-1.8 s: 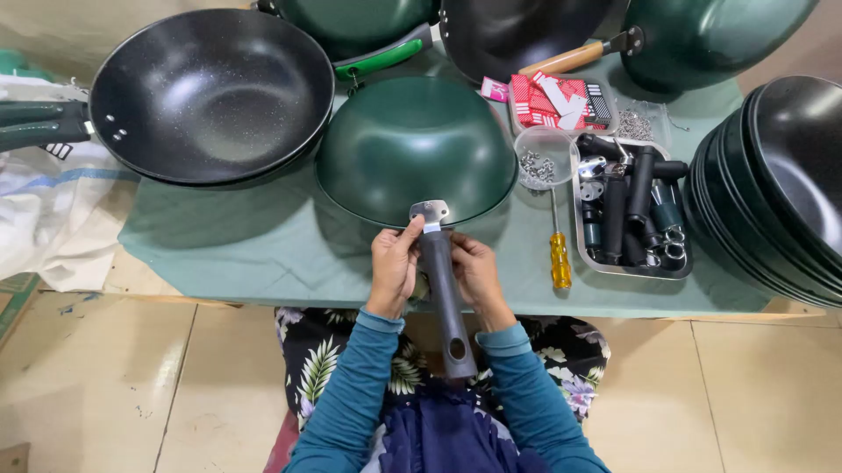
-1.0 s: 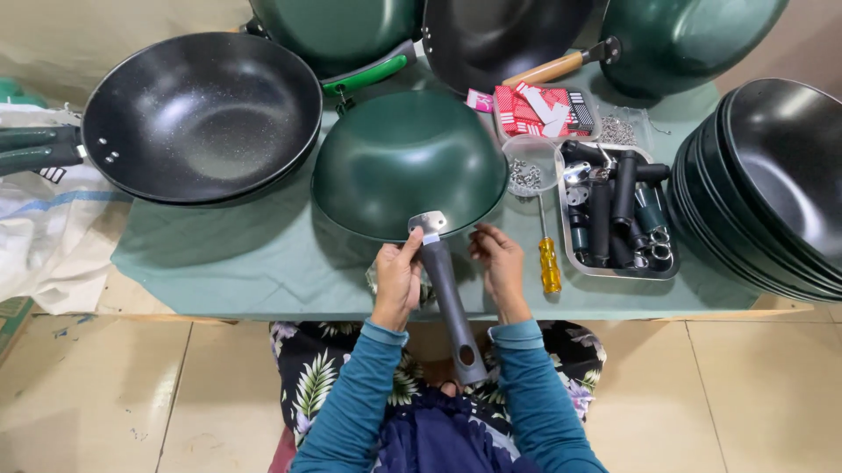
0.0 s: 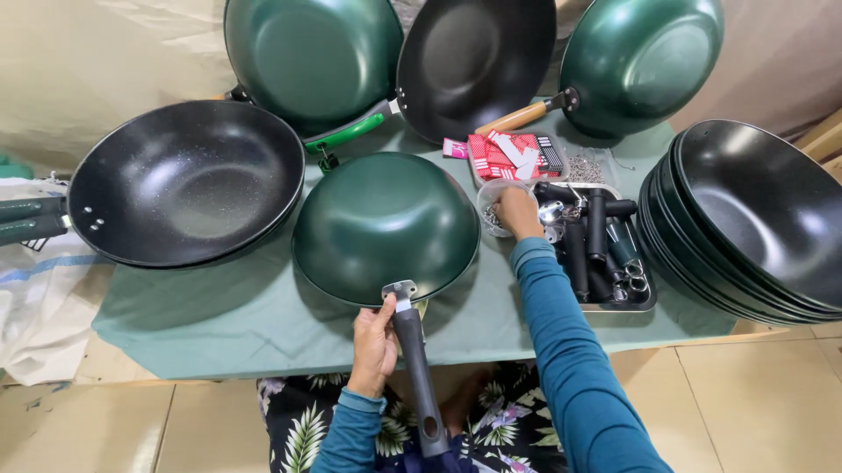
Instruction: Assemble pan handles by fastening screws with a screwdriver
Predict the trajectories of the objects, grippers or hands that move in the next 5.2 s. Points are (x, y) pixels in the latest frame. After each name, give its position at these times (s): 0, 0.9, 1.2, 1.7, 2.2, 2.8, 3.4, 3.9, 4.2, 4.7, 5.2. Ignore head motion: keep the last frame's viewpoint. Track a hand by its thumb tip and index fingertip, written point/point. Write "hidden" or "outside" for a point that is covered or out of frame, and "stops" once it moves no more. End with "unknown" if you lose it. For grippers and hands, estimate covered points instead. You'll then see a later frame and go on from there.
left hand: (394, 297)/(391, 286) (399, 293)/(404, 303) (398, 293)/(406, 298) (398, 287)/(401, 309) (399, 288)/(404, 309) (404, 289)/(409, 311) (405, 293)/(413, 309) (411, 297)/(419, 305) stops
right hand: (497, 205)/(497, 203) (504, 200)/(510, 193) (505, 204)/(509, 202) (514, 219)/(516, 222) (431, 292)/(436, 293) (422, 296)/(429, 286) (424, 292)/(429, 285) (443, 307)/(455, 314) (450, 317)/(441, 312) (483, 309)/(479, 292) (450, 302)/(442, 291)

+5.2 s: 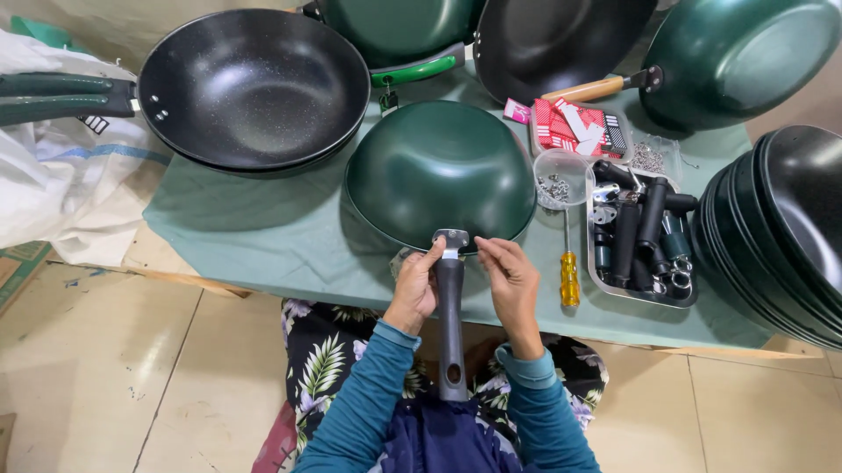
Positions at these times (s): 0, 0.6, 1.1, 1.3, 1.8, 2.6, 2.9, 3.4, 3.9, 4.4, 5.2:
right hand: (483, 251)/(478, 238) (464, 245)/(461, 237) (461, 244)/(465, 237) (460, 245)/(464, 237) (461, 245)/(462, 236) (461, 241)/(463, 232) (459, 245)/(462, 235) (460, 243)/(456, 235) (463, 242)/(463, 239) (460, 246)/(456, 242) (456, 241)/(462, 235)

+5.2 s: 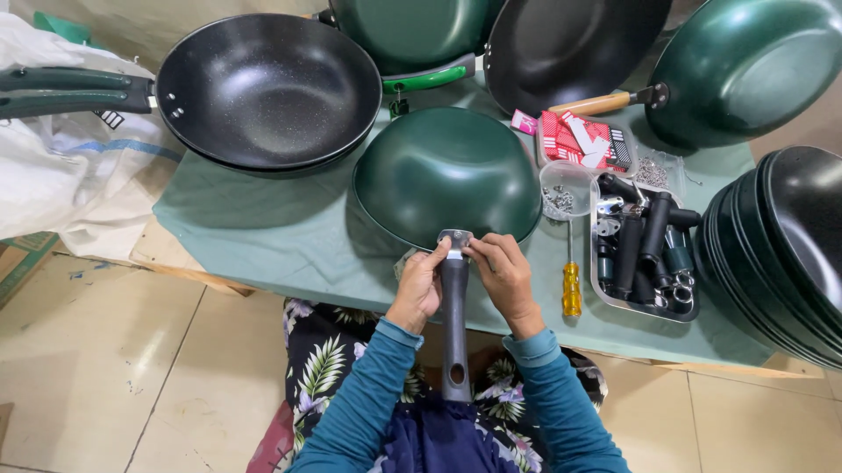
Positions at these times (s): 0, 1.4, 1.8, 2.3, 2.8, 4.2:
left hand: (451, 240)/(453, 252) (453, 235)/(455, 250) (450, 237)/(454, 251) (451, 238)/(455, 253) (453, 237)/(457, 253) (440, 261)/(437, 271)
right hand: (466, 246)/(472, 240) (506, 257)/(483, 232) (504, 256)/(478, 242) (472, 243)/(476, 242) (470, 245)/(476, 247) (460, 248)/(463, 248)

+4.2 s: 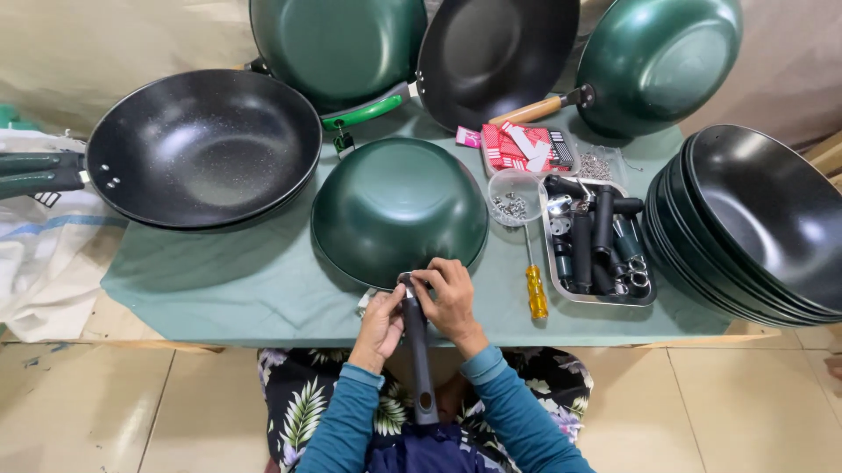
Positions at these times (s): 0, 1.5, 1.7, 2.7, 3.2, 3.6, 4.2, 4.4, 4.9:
left hand: (402, 288)/(401, 298) (502, 194)/(504, 201) (507, 196)/(505, 204) (511, 195)/(508, 200) (513, 188)/(513, 191) (510, 185)/(510, 187) (507, 189)/(505, 195) (505, 193)/(503, 201) (500, 198)/(499, 203)
right hand: (413, 274)/(416, 275) (528, 194)/(513, 187) (527, 194)/(517, 193) (524, 190)/(523, 194) (521, 192)/(520, 194) (530, 188)/(528, 190) (532, 207)/(526, 200) (534, 211)/(527, 204) (535, 213)/(532, 206)

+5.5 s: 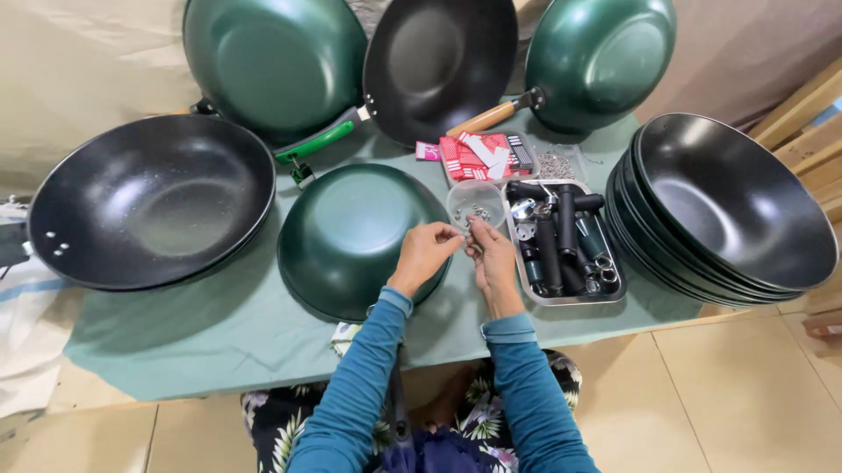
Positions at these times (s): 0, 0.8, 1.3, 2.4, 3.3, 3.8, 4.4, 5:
green wok with dark grey handle: (363, 242) (363, 242) (363, 242) (364, 229) (364, 227) (363, 229) (356, 231) (354, 226)
small silver screw: (467, 233) (437, 289) (426, 315) hidden hidden hidden hidden hidden
left hand: (463, 240)/(460, 237) (330, 327)/(333, 321) (345, 322)/(339, 315) (369, 296)/(339, 290) (360, 291)/(339, 287) (363, 295)/(346, 294) (359, 297)/(343, 295) (361, 286)/(344, 285)
right hand: (472, 223)/(470, 217) (440, 288)/(435, 280) (429, 317)/(425, 306) (382, 303)/(380, 290) (381, 299)/(376, 283) (383, 303)/(380, 282) (455, 294)/(452, 276) (384, 286)/(377, 279)

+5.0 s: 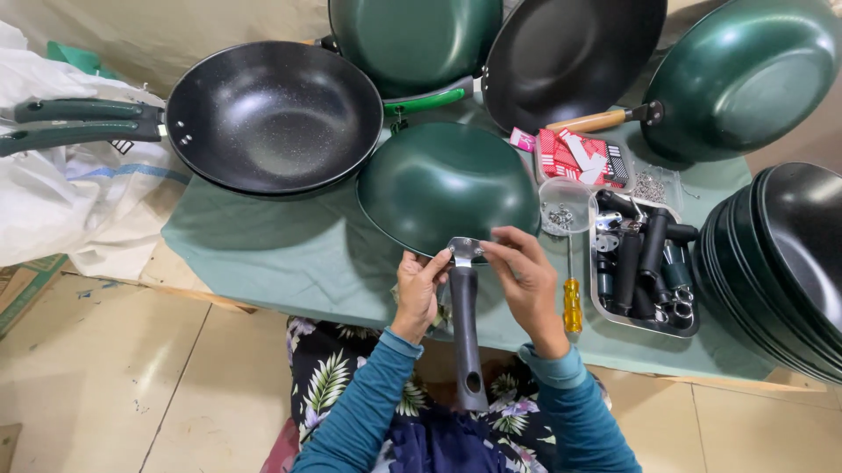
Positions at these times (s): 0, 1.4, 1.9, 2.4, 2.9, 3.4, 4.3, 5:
right hand: (487, 252)/(485, 243) (452, 251)/(461, 248) (453, 251)/(459, 251) (484, 247)/(471, 254) (492, 248)/(456, 248) (492, 247)/(458, 246) (463, 246)/(458, 251) (456, 253)/(461, 258)

